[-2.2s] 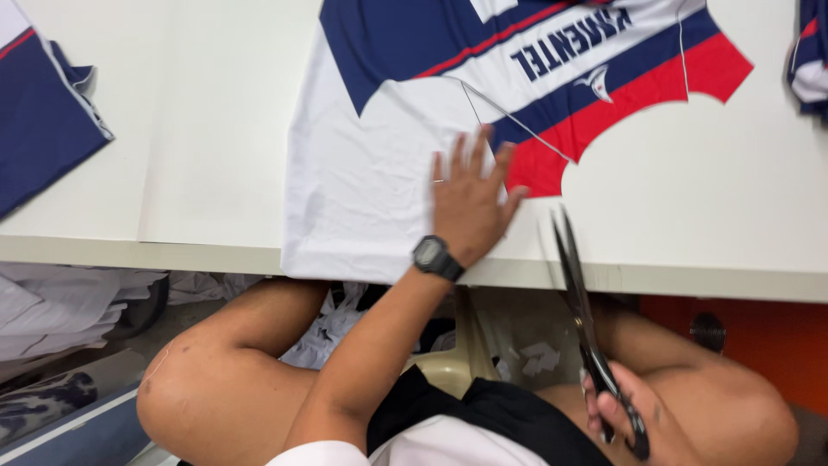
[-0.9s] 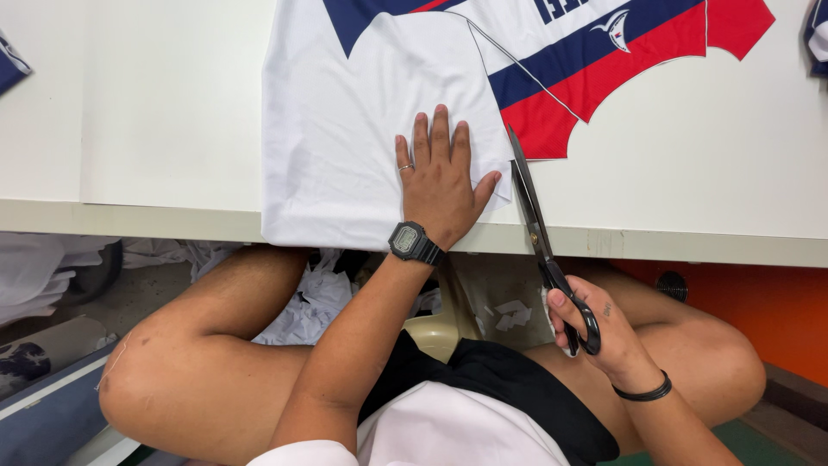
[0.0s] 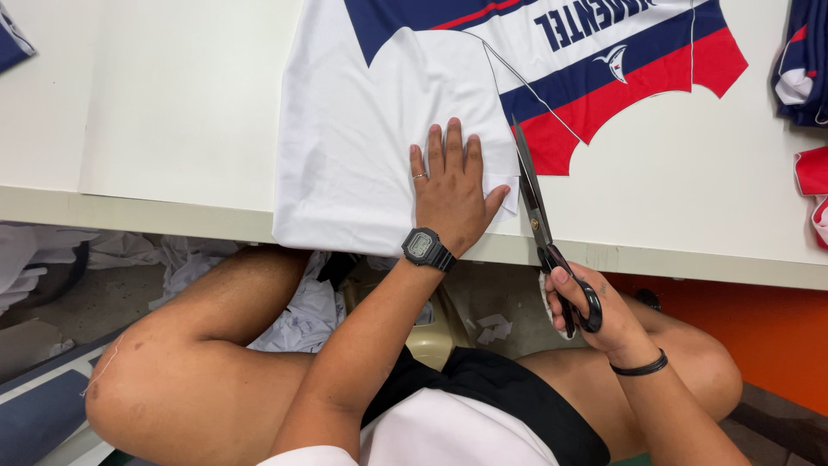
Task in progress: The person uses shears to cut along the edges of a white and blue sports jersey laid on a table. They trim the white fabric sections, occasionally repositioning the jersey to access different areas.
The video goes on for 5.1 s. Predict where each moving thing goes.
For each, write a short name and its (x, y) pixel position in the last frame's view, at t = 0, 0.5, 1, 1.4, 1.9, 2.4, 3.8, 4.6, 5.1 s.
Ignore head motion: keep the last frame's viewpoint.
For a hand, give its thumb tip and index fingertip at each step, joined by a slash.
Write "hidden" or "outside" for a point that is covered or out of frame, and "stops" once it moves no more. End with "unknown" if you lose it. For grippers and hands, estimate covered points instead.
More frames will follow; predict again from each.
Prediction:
black tailor's shears: (543, 236) (542, 233) (543, 211) (539, 209) (536, 187) (535, 188) (523, 153) (523, 147) (578, 149)
right hand: (556, 268)/(548, 292) (549, 264)/(550, 290) (562, 238)/(550, 265) (551, 236)/(550, 263) (560, 209)/(548, 242) (549, 214)/(549, 242) (538, 178)/(542, 207) (539, 168)/(543, 199) (592, 199)/(609, 200)

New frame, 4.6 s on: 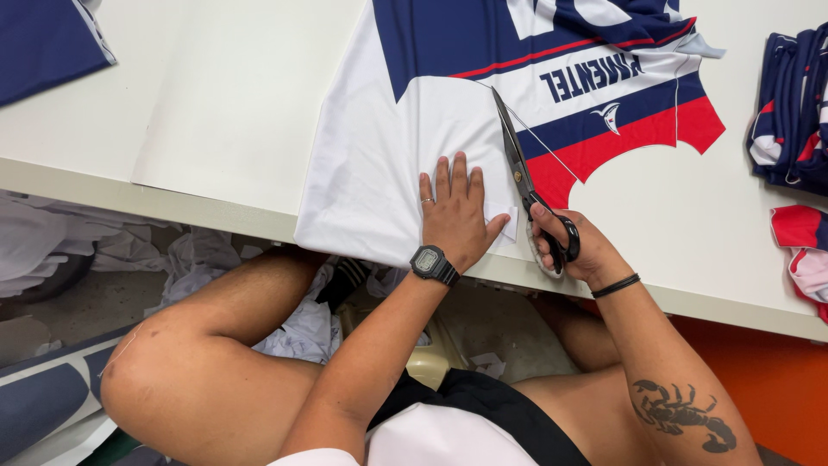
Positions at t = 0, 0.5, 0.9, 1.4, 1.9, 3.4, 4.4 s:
black tailor's shears: (524, 185) (572, 191) (609, 121) (631, 216) (532, 288) (535, 257) (550, 244)
navy, white and red jersey panel: (492, 83) (492, 83) (541, 63) (586, 65) (548, 105) (488, 121) (488, 121)
left hand: (505, 217)/(474, 167) (492, 207)/(457, 157) (419, 54)/(368, 23) (471, 171)/(471, 135) (451, 157)/(427, 116) (471, 208)/(425, 130) (466, 208)/(422, 129)
right hand: (537, 205)/(539, 233) (582, 237)/(597, 240) (591, 177)/(635, 157) (598, 288)/(616, 269) (553, 343)/(539, 346) (554, 300)/(552, 313) (563, 287)/(576, 293)

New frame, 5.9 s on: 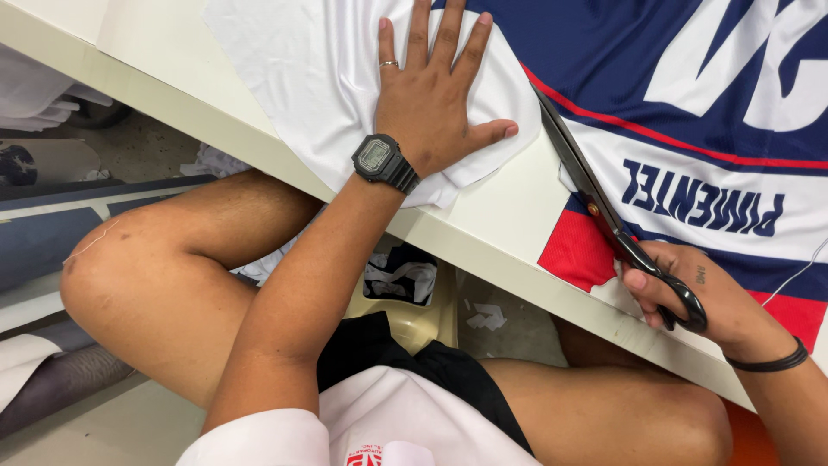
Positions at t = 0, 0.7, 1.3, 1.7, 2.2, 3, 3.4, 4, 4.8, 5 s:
black tailor's shears: (605, 216) (599, 186) (594, 180) (592, 163) (594, 153) (591, 139) (670, 164) (719, 245) (520, 257) (519, 235)
navy, white and red jersey panel: (589, 88) (589, 88) (589, 88) (589, 88) (589, 88) (589, 88) (603, 55) (819, 123) (510, 147) (510, 147)
left hand: (515, 129)/(485, 17) (513, 127)/(481, 16) (508, 129)/(475, 15) (507, 129)/(473, 14) (508, 134)/outside (508, 137)/outside (501, 137)/outside (476, 140)/outside (450, 150)/(391, 35) (449, 149)/(389, 32)
right hand: (622, 272)/(636, 291) (622, 238)/(630, 261) (621, 228)/(638, 261) (620, 213)/(641, 244) (630, 201)/(634, 227) (624, 185)/(647, 214) (700, 217)/(697, 212) (679, 315)/(742, 306) (524, 322)/(518, 324) (524, 295)/(520, 306)

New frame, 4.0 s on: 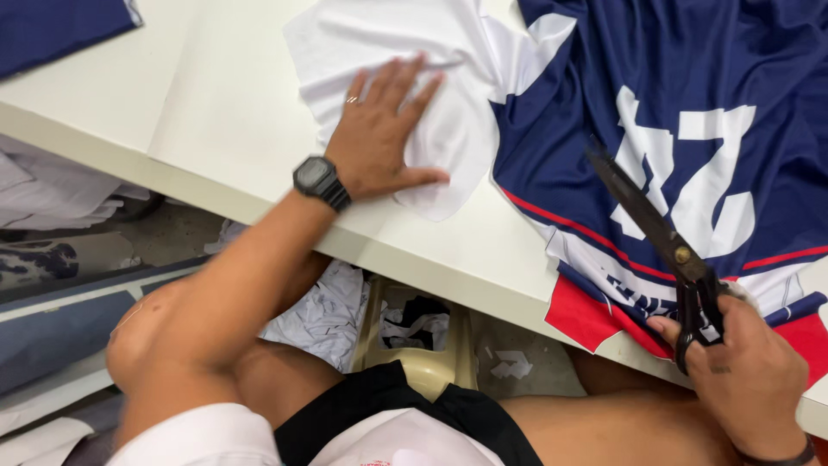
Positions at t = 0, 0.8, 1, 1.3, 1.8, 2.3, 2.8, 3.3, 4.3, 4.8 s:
black tailor's shears: (678, 254) (492, 280) (489, 260) (484, 253) (494, 251) (505, 240) (493, 212) (503, 206) (503, 174) (627, 236)
navy, white and red jersey panel: (615, 142) (401, 181) (401, 181) (401, 181) (401, 181) (401, 181) (401, 181) (401, 181) (401, 181) (614, 192)
left hand: (439, 181)/(439, 72) (419, 192)/(361, 106) (419, 191)/(360, 105) (419, 190)/(359, 104) (419, 189)/(358, 103) (417, 186)/(355, 100) (413, 185)/(350, 102) (410, 185)/(350, 102) (405, 180)/(345, 97) (380, 158)/(379, 156)
right hand: (653, 324)/(710, 309) (499, 339)/(499, 344) (496, 314)/(499, 326) (491, 305)/(500, 325) (498, 299)/(518, 323) (519, 288)/(542, 311) (510, 253)/(536, 282) (523, 250)/(557, 272) (542, 213)/(563, 233) (624, 298)/(667, 271)

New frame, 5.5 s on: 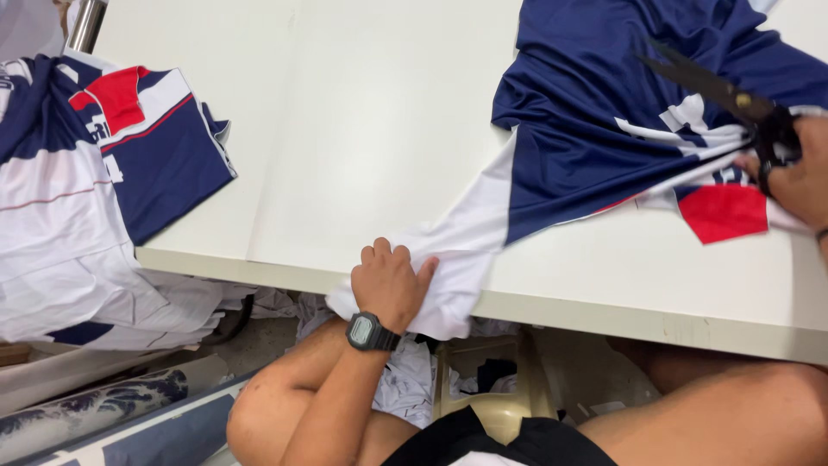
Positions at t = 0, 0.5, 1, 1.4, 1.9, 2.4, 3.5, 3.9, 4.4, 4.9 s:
black tailor's shears: (743, 104) (734, 166) (821, 291) outside hidden hidden (578, 326) (581, 322) (603, 340) (564, 330)
navy, white and red jersey panel: (621, 123) (655, 141) (656, 404) outside outside (458, 104) (443, 193) (424, 209) (429, 207) (410, 210)
left hand: (432, 266)/(403, 270) (521, 293)/(469, 227) (431, 327)/(447, 303) (343, 436)/(339, 406) outside (466, 234)/(441, 191) (476, 295)/(456, 258) (527, 334)/(519, 322) (531, 297)/(512, 296) (484, 297)/(478, 299)
right hand: (735, 166)/(777, 153) (714, 232)/(775, 208) (798, 368)/(827, 339) outside outside unknown

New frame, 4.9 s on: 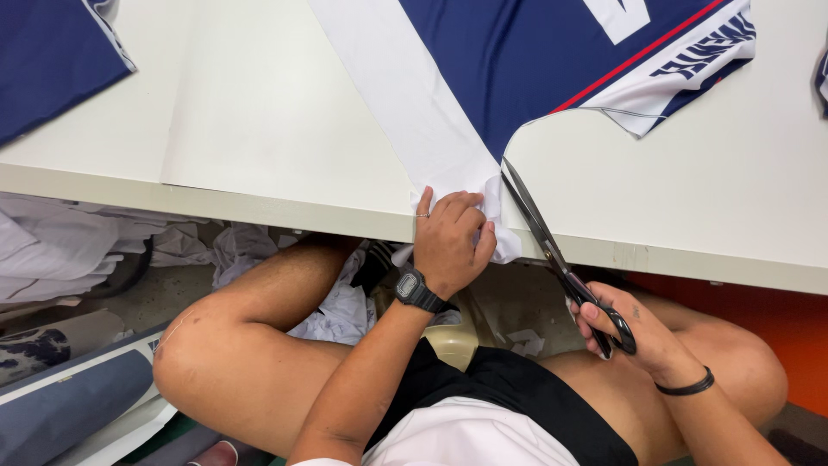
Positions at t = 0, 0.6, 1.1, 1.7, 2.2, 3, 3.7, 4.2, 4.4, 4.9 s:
black tailor's shears: (556, 256) (548, 246) (549, 243) (550, 237) (545, 233) (547, 233) (603, 44) (657, 182) (580, 296) (542, 277)
navy, white and red jersey panel: (511, 71) (510, 77) (510, 79) (514, 80) (513, 81) (508, 79) outside (534, 81) (534, 96) (520, 99)
left hand: (488, 224)/(481, 226) (487, 225)/(479, 228) (487, 227)/(480, 229) (487, 228)/(480, 228) (487, 228)/(480, 226) (484, 226)/(478, 225) (449, 169)/(418, 128) (472, 232)/(450, 185) (470, 243)/(447, 193) (473, 241)/(443, 189)
right hand: (580, 304)/(577, 315) (569, 288)/(563, 299) (568, 285)/(575, 303) (578, 277)/(571, 294) (570, 272)/(566, 290) (561, 270)/(578, 291) (596, 112)/(646, 77) (640, 254)/(675, 224) (612, 360)/(595, 345) (572, 331)/(562, 338)

